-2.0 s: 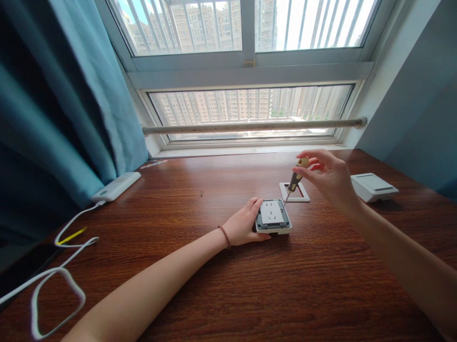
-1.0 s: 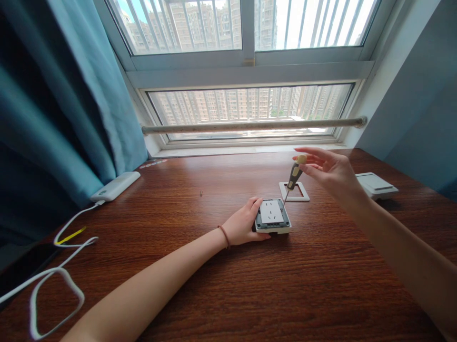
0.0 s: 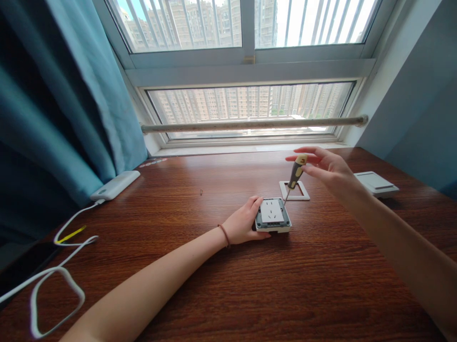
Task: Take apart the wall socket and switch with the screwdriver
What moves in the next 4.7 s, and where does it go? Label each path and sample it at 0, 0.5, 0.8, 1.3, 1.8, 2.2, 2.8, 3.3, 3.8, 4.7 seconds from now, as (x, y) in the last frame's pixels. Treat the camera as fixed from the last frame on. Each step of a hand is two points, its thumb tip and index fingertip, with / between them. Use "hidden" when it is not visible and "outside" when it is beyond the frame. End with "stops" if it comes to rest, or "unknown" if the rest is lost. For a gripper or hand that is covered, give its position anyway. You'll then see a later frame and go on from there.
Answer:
yellow and black screwdriver: (293, 181) (293, 181) (292, 180) (293, 181) (292, 180) (307, 175) (318, 231) (317, 233) stops
left hand: (271, 240)/(268, 198) (271, 241)/(267, 199) (270, 234)/(267, 199) (271, 234)/(268, 199) (271, 235)/(267, 199) (270, 235)/(266, 199) (278, 210)/(277, 207) (286, 211)/(284, 212) (283, 207)/(281, 210) (287, 212)/(286, 213)
right hand: (298, 165)/(294, 153) (298, 168)/(292, 154) (297, 168)/(292, 151) (297, 168)/(294, 152) (292, 173)/(294, 149) (310, 157)/(312, 144) (289, 214)/(290, 203) (287, 218)/(288, 204) (286, 218)/(287, 205) (284, 216)/(285, 207)

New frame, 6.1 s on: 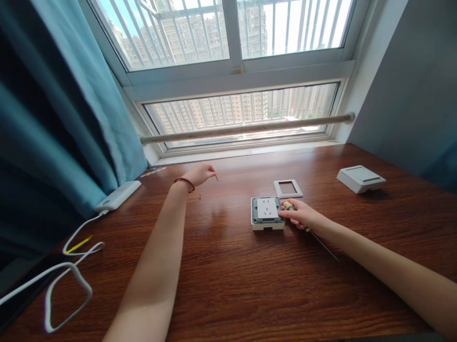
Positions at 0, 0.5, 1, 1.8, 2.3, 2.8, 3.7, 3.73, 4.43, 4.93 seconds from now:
small metal screw: (216, 178) (205, 194) hidden hidden hidden (202, 194) stops
left hand: (219, 174)/(217, 177) (205, 189)/(203, 192) (209, 187)/(205, 188) (206, 191)/(203, 192) (228, 181)/(226, 177) (268, 230)/(261, 196) unknown

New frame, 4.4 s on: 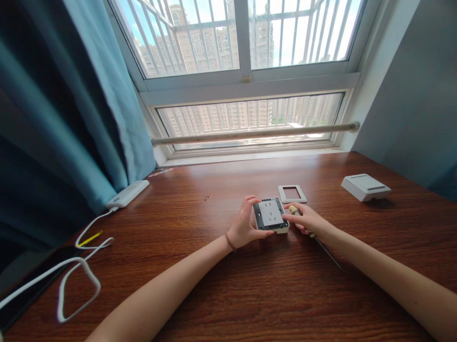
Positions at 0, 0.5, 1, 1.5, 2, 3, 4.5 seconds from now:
yellow and black screwdriver: (312, 235) (309, 236) (343, 209) (346, 218) (344, 223) (345, 218) (325, 202)
grey and white socket module: (271, 214) (273, 214) (308, 187) (309, 204) (306, 210) stops
white socket back box: (273, 228) (274, 229) (271, 218) (271, 217) (271, 216) (271, 217) (203, 177)
left hand: (273, 235)/(263, 203) (276, 241)/(261, 201) (276, 237)/(263, 197) (274, 233)/(265, 200) (273, 232)/(265, 200) (273, 231)/(266, 202) (193, 174)/(203, 172)
right hand: (283, 214)/(284, 208) (283, 215)/(281, 209) (318, 191)/(320, 191) (318, 204)/(319, 204) (315, 209)/(317, 210) (322, 203)/(322, 197) (318, 205)/(320, 199)

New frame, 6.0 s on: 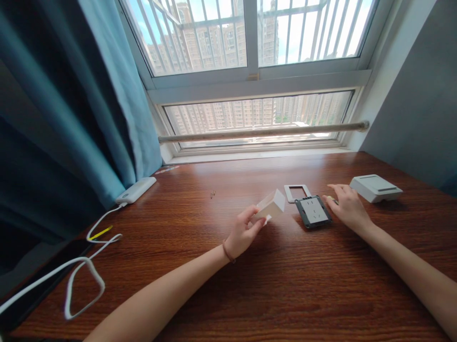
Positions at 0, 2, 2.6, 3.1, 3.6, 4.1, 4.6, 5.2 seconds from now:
white socket back box: (271, 204) (171, 180) (287, 257) (284, 224) (274, 223) (183, 176) (179, 183) (175, 192)
left hand: (266, 219)/(267, 219) (187, 187)/(173, 173) (266, 270)/(287, 222) (263, 217)/(264, 210) (285, 257)/(265, 208) (191, 182)/(174, 169) unknown
right hand: (326, 196)/(327, 186) (297, 264)/(283, 228) (297, 230)/(285, 230) (298, 227)/(286, 228) (300, 245)/(277, 233) (305, 240)/(281, 230) (303, 237)/(280, 228) (306, 214)/(308, 192)

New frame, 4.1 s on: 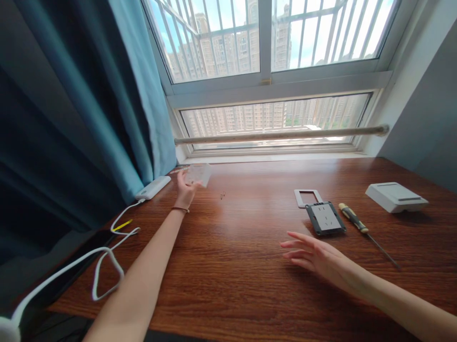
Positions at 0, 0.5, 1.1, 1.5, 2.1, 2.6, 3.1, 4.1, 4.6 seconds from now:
grey and white socket module: (326, 218) (326, 218) (325, 215) (320, 215) (282, 221) (285, 223) (285, 224) (283, 222) (283, 221)
white socket back box: (198, 176) (194, 183) (190, 191) stops
white square socket cover frame: (308, 198) (308, 198) (308, 198) (308, 198) (308, 198) (308, 197) (292, 201) (284, 222) (284, 221)
right hand: (316, 246)/(291, 234) (314, 243)/(290, 232) (317, 219)/(319, 197) (311, 225)/(321, 197) (277, 231)/(285, 204) (311, 206)/(305, 205) (299, 218)/(288, 213) (293, 217)/(292, 214) (292, 217)/(292, 217)

